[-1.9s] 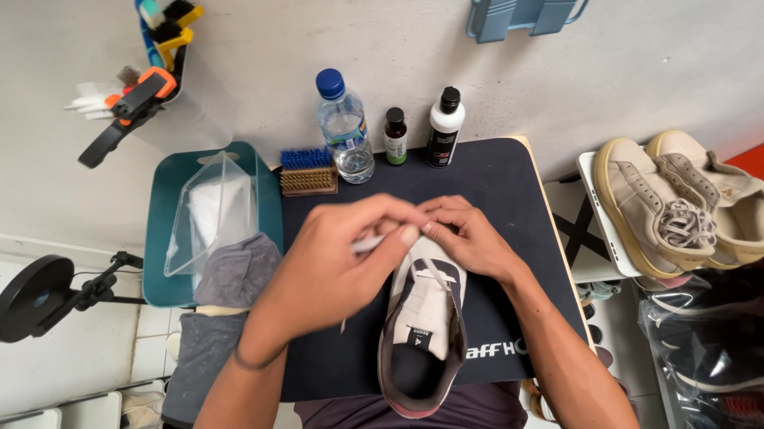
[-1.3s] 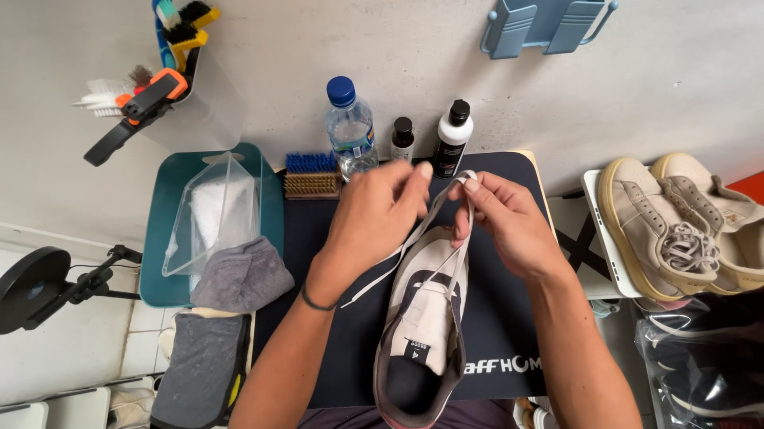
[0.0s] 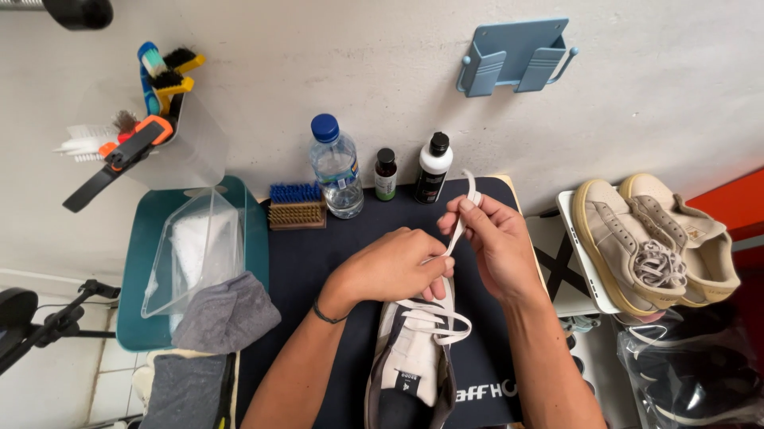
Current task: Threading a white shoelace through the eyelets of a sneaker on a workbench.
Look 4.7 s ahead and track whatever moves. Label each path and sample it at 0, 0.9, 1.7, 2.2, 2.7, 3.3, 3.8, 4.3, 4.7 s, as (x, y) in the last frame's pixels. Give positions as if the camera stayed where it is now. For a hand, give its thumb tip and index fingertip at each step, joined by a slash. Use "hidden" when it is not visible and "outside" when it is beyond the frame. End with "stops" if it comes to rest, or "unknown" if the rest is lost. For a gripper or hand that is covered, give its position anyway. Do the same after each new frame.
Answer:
white shoelace: (444, 280) (417, 265) (415, 259) (423, 286) (436, 277) (423, 262) (414, 267) (405, 257) (444, 228)
left hand: (448, 264)/(446, 285) (428, 188)/(438, 183) (422, 178)/(432, 181) (448, 205)/(456, 213) (465, 220)/(469, 236) (432, 191)/(445, 201) (433, 193)/(444, 201) (441, 209)/(452, 215) (448, 238)/(456, 236)
right hand: (463, 201)/(449, 204) (399, 222)/(404, 248) (424, 226)/(425, 234) (451, 198)/(446, 194) (466, 181)/(461, 189) (414, 245)/(420, 257) (454, 180)/(432, 203) (444, 165)/(443, 175) (483, 145)/(475, 151)

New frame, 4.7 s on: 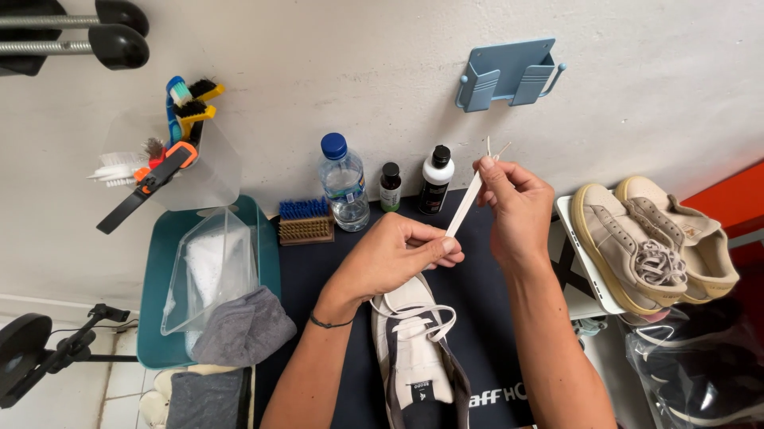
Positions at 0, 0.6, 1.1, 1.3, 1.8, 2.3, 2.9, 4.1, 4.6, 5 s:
white shoelace: (450, 236) (448, 237) (399, 260) (409, 256) (417, 235) (428, 260) (441, 264) (454, 241) (452, 250) (436, 256)
left hand: (455, 244)/(462, 243) (456, 246)/(456, 243) (436, 196)/(438, 197) (425, 188)/(427, 190) (405, 177)/(411, 179) (407, 180)/(418, 183) (437, 219)/(442, 252) (467, 226)/(474, 255) (460, 247)/(473, 269) (453, 241)/(463, 259)
right hand: (483, 157)/(476, 162) (480, 163)/(472, 172) (403, 236)/(410, 231) (415, 220)/(410, 226) (417, 235)/(405, 252) (430, 282)/(418, 305) (448, 214)/(430, 233) (481, 171)/(463, 183) (483, 165)/(463, 176) (457, 188)/(439, 196)

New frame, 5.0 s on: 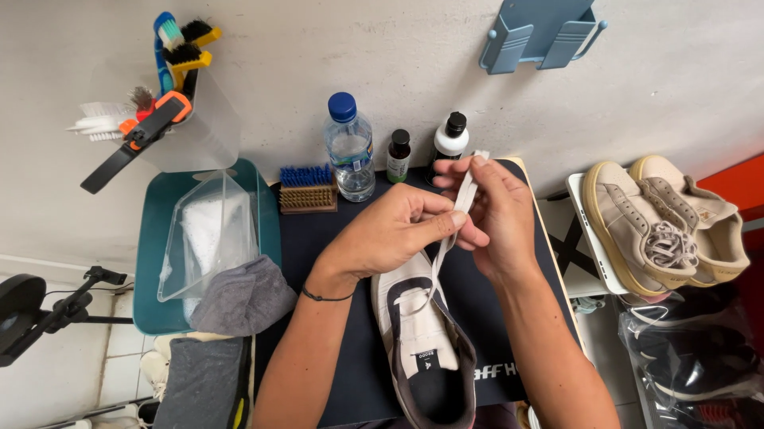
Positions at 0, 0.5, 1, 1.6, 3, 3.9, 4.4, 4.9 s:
white and grey sneaker: (421, 334) (421, 334) (418, 334) (412, 338) (415, 335) (406, 340) stops
white shoelace: (451, 231) (436, 246) (427, 250) (425, 250) (415, 247) (428, 251) (431, 242) (434, 241)
left hand: (474, 216)/(482, 235) (456, 208)/(467, 227) (442, 207)/(454, 221) (435, 224)/(444, 234) (427, 222)/(440, 238) (442, 228)/(453, 248) (447, 205)/(471, 224) (453, 195)/(472, 208)
right hand: (477, 158)/(456, 166) (435, 258)/(423, 260) (425, 300)/(433, 300) (416, 305)/(424, 307) (427, 301)/(434, 295) (410, 328)/(406, 318) (420, 326)/(432, 293) (426, 338)/(420, 287)

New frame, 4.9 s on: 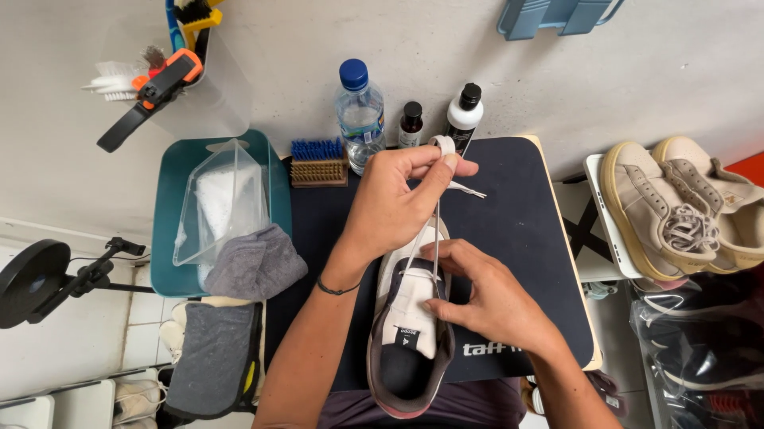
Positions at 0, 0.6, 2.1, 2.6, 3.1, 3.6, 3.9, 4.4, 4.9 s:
white shoelace: (438, 209) (451, 219) (455, 242) (477, 241) (489, 254) (465, 237) (449, 234) (468, 245) (460, 227)
left hand: (458, 161)/(478, 176) (465, 197)/(466, 198) (417, 279)/(432, 268) (438, 273)/(437, 267) (424, 243)/(421, 240) (421, 190)/(419, 178) (429, 193)/(429, 180) (417, 187)/(428, 178) (404, 184)/(410, 169)
right hand: (428, 308)/(424, 259) (428, 237)/(432, 258) (471, 283)/(472, 247) (517, 242)/(521, 240) (600, 260)/(604, 240) (500, 256)/(503, 232) (462, 245)/(458, 231) (544, 250)/(532, 229) (540, 258)/(527, 229)

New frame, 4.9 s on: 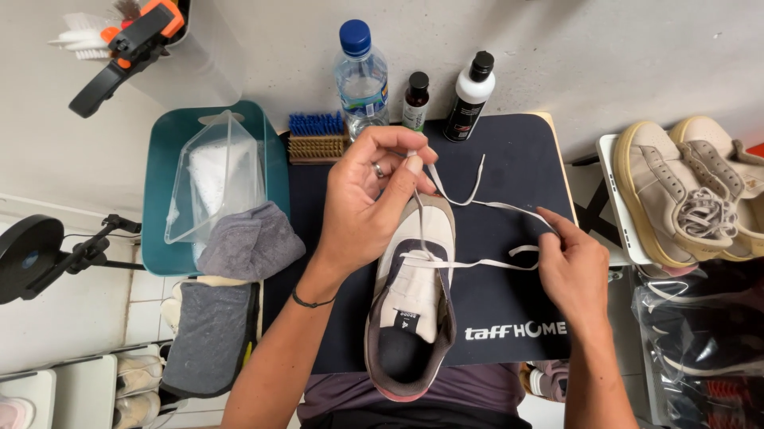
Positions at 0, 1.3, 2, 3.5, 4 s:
white and grey sneaker: (413, 297) (433, 290) (437, 290) (440, 289) (446, 294)
white shoelace: (470, 209) (442, 242) (438, 240) (448, 240) (464, 246)
left hand: (414, 159)/(421, 142) (392, 191)/(393, 168) (377, 203)/(366, 162) (396, 207)/(332, 152) (447, 228)/(391, 168)
right hand: (553, 243)/(540, 212) (470, 268)/(479, 277) (452, 253)/(453, 263) (500, 267)/(502, 281) (471, 259)/(477, 277)

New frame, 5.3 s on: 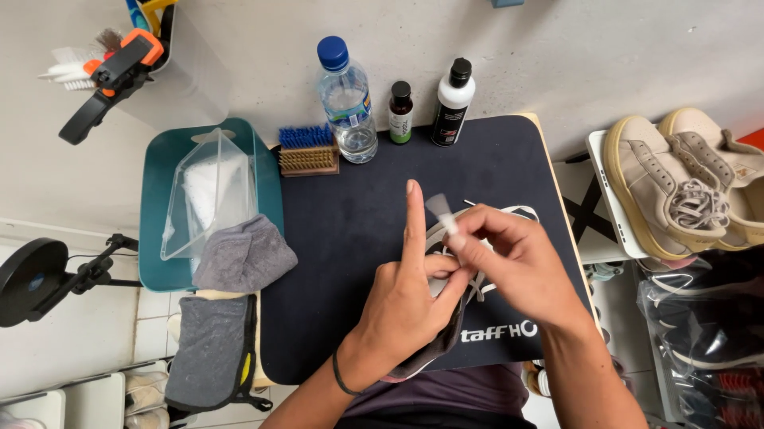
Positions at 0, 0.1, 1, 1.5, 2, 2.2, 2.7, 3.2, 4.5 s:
white shoelace: (461, 244) (460, 243) (484, 243) (495, 235) (497, 234) (495, 231) (490, 231) (455, 263) (429, 258)
left hand: (468, 269)/(409, 190) (465, 273)/(412, 190) (424, 260)/(428, 253) (416, 254)/(429, 251) (417, 255)/(430, 252) (418, 257)/(430, 252) (411, 232)/(417, 235) (415, 231)/(416, 213) (360, 204)/(363, 206)
right hand: (453, 236)/(451, 248) (454, 235)/(452, 245) (455, 255)/(454, 247) (446, 262)/(445, 262) (438, 264)/(448, 272) (435, 264)/(447, 272) (437, 266)/(442, 257) (438, 267)/(440, 262) (438, 275)/(441, 269)

